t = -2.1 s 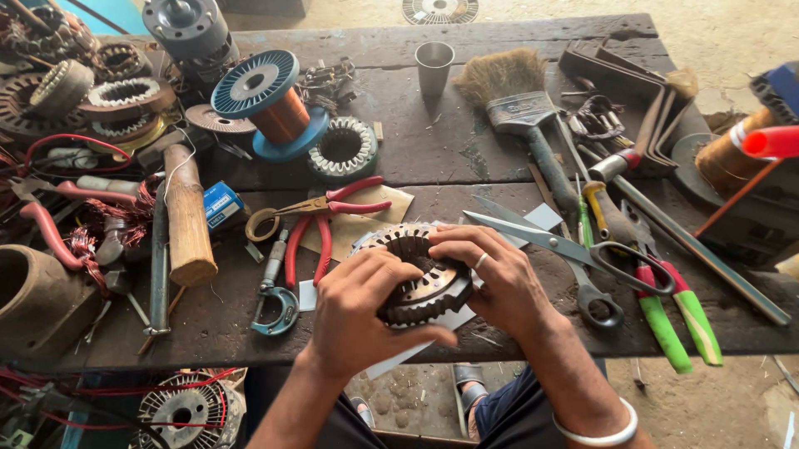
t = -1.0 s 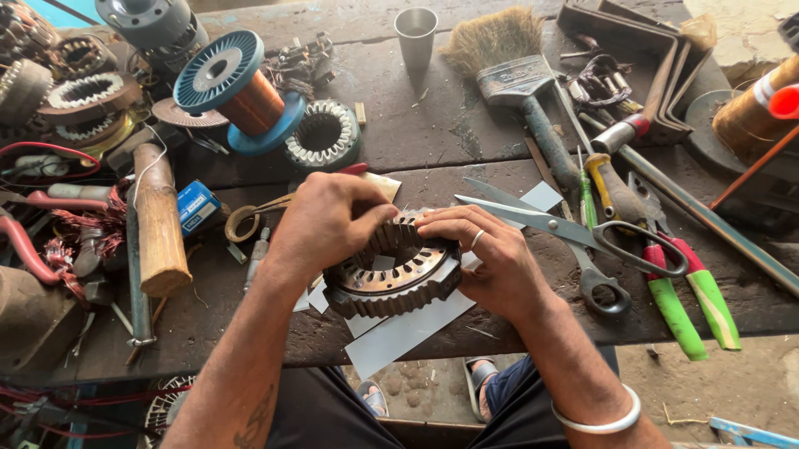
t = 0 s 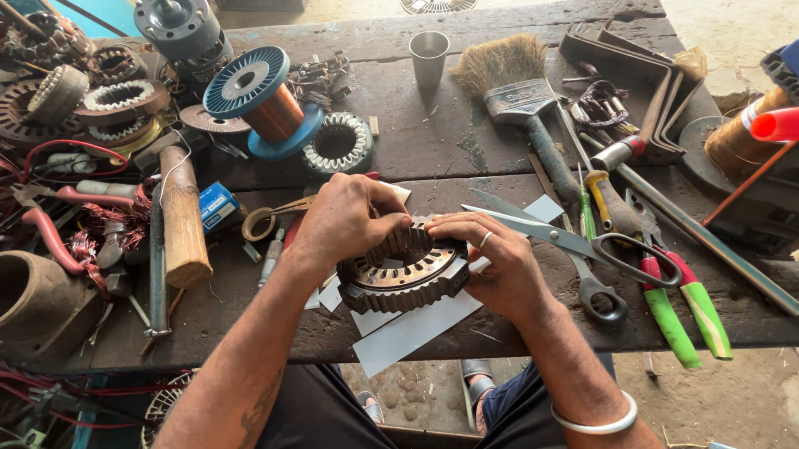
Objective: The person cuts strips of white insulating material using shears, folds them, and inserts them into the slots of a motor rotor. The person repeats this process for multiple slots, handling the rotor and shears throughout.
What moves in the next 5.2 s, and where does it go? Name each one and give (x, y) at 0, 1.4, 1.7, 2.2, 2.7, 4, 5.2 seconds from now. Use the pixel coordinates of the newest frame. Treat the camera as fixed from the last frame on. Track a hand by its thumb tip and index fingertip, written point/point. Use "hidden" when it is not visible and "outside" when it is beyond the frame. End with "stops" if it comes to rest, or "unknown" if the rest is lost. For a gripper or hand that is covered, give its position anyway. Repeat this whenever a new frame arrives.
dark slotted metal motor core ring: (403, 266) (423, 230) (411, 197) (415, 198) (417, 196) (409, 205) (414, 203)
small white insulation paper piece: hidden (484, 223) (471, 218) (434, 239) (415, 232) hidden hidden
left hand: (407, 222)/(406, 213) (404, 208)/(403, 216) (389, 132)/(369, 201) (388, 127)/(381, 196) (387, 130)/(386, 197) (385, 147)/(410, 188) (389, 144)/(403, 173)
right hand: (444, 269)/(434, 230) (436, 241)/(466, 181) (464, 219)/(476, 206) (437, 241)/(439, 234) (420, 235)/(432, 229) (429, 233)/(460, 147) (425, 236)/(469, 148)

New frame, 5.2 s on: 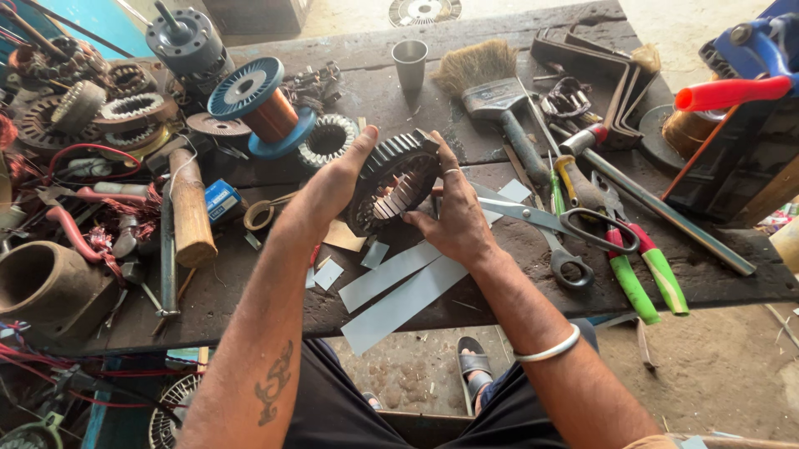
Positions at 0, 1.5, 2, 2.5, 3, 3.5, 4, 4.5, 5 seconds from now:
dark slotted metal motor core ring: (393, 183) (389, 187) (390, 189) (396, 194) (392, 194) (392, 200) (390, 199) (367, 207) (367, 207)
small white insulation paper piece: hidden hidden hidden hidden hidden hidden (334, 187) (273, 313) (381, 383)
left hand: (366, 130)/(384, 160) (360, 139)/(380, 172) (355, 142)/(386, 172) (359, 143)/(391, 173) (361, 156)/(389, 179) (379, 202)/(381, 196) (326, 184)/(325, 174) (257, 320)/(262, 305) (366, 393)/(366, 379)
right hand: (406, 214)/(438, 131) (407, 217)/(410, 211) (408, 212)/(438, 136) (408, 213)/(435, 140) (380, 260)/(439, 126) (375, 262)/(426, 130) (376, 262)/(426, 133) (375, 254)/(430, 141) (390, 384)/(392, 375)

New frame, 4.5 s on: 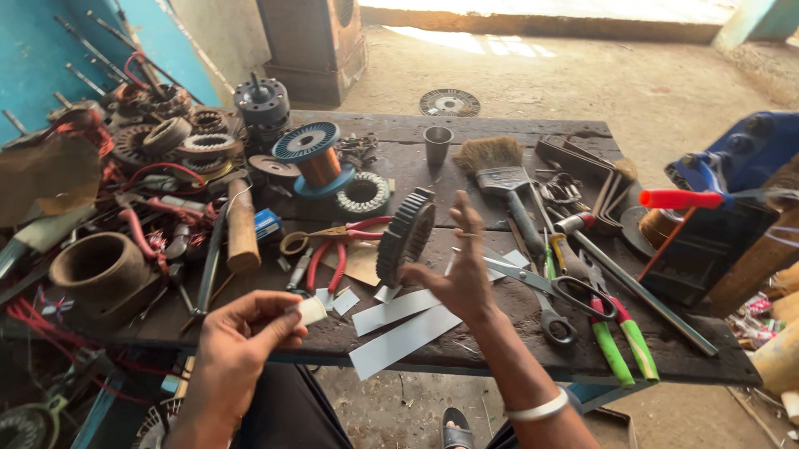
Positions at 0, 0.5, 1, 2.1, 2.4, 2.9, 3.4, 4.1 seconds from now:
small white insulation paper piece: (310, 311) (394, 381) (417, 404) (424, 424) (427, 430) (443, 391) (435, 399) (419, 403)
left hand: (297, 313)/(301, 302) (380, 388)/(381, 377) (401, 412)/(414, 388) (417, 416)/(414, 407) (376, 372)/(374, 369) (425, 395)/(424, 381) (415, 412)/(417, 397) (403, 413)/(412, 400)
right hand: (401, 277)/(461, 195) (402, 382)/(405, 375) (422, 409)/(432, 402) (421, 425)/(425, 404) (422, 416)/(423, 406) (438, 394)/(414, 390) (438, 403)/(436, 395) (415, 408)/(415, 392)

